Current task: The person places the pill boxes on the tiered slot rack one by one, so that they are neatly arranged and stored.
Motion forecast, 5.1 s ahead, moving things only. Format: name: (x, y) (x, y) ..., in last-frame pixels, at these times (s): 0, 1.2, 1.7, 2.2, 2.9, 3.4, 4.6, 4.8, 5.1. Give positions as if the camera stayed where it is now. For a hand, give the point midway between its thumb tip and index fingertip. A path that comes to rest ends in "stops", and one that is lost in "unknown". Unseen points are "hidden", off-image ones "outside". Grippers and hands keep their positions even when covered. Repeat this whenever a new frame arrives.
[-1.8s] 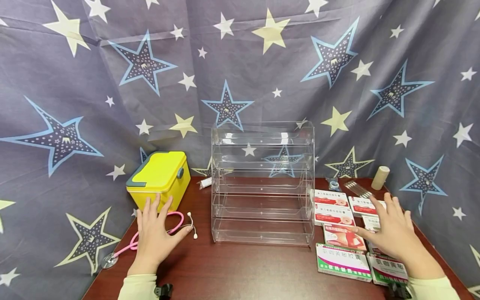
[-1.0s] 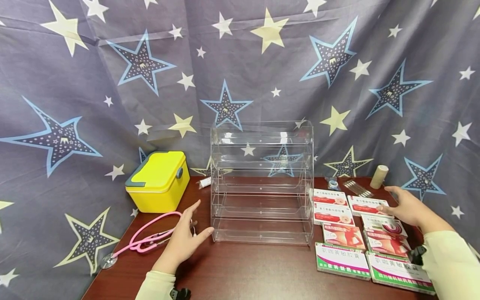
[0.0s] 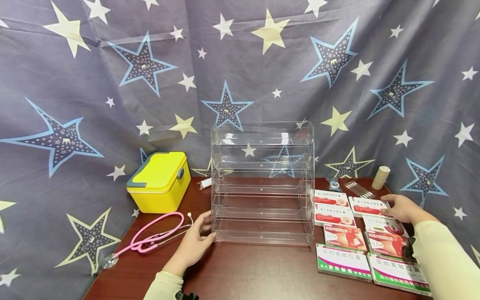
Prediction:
white and red pill box: (371, 208) (374, 204) (366, 146) (297, 111) (246, 123) (237, 128) (235, 132) stops
right hand: (375, 205) (385, 196) (383, 148) (317, 109) (259, 115) (250, 120) (247, 124) (252, 123) (281, 125)

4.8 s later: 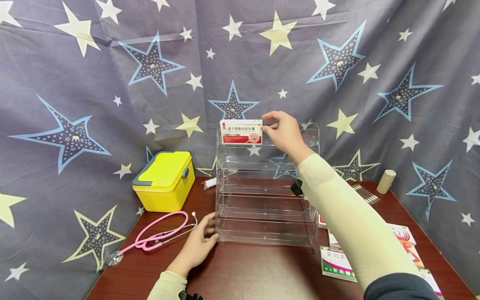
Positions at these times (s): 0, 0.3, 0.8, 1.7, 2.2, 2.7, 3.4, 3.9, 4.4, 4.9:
white and red pill box: (334, 200) (334, 200) (334, 200) (335, 200) (335, 200) (335, 200) (336, 198) (338, 195) (354, 118) (308, 98)
right hand: (258, 123) (288, 126) (344, 175) (344, 202) (343, 201) (342, 201) (342, 198) (347, 189) (366, 129) (326, 102)

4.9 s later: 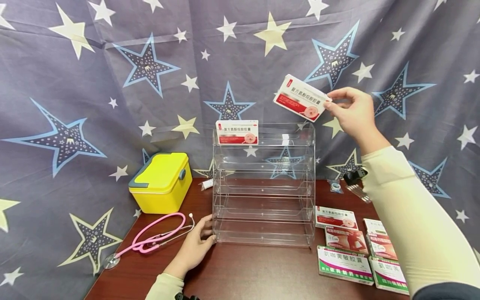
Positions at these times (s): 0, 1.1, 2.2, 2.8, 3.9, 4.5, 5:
white and red pill box: (302, 98) (288, 130) stops
white pill box with pink arcs: (374, 227) (374, 227) (374, 227) hidden (386, 229) stops
right hand: (321, 101) (303, 122) (302, 122) (324, 129) (388, 222) (391, 227) (393, 224)

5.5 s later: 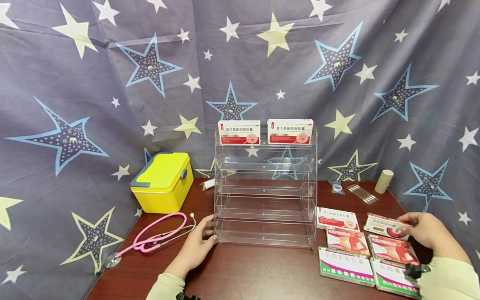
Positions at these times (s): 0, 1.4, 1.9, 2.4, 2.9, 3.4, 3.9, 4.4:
white pill box with pink arcs: (388, 227) (280, 149) (249, 154) (240, 158) stops
right hand: (394, 224) (292, 150) (258, 150) (249, 154) (246, 156) (248, 154) (296, 157) (337, 200)

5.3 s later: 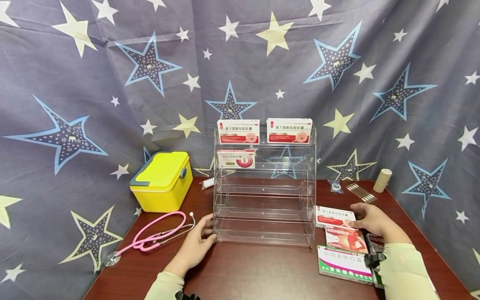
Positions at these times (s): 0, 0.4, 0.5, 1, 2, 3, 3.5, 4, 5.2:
white and red pill box: (336, 217) (336, 218) (336, 218) (337, 216) (356, 160) (291, 147) (288, 154) stops
right hand: (344, 215) (345, 216) (345, 216) (346, 215) (369, 172) (306, 140) (301, 145) (300, 150) (340, 174)

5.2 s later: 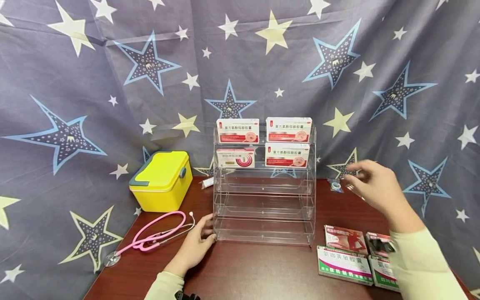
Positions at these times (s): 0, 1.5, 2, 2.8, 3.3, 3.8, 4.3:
red-orange pill box: (379, 244) (392, 247) (392, 246) (393, 242) (390, 215) (328, 174) (259, 171)
right hand: (340, 173) (393, 244) (394, 240) (395, 234) (400, 213) (339, 176) (270, 168)

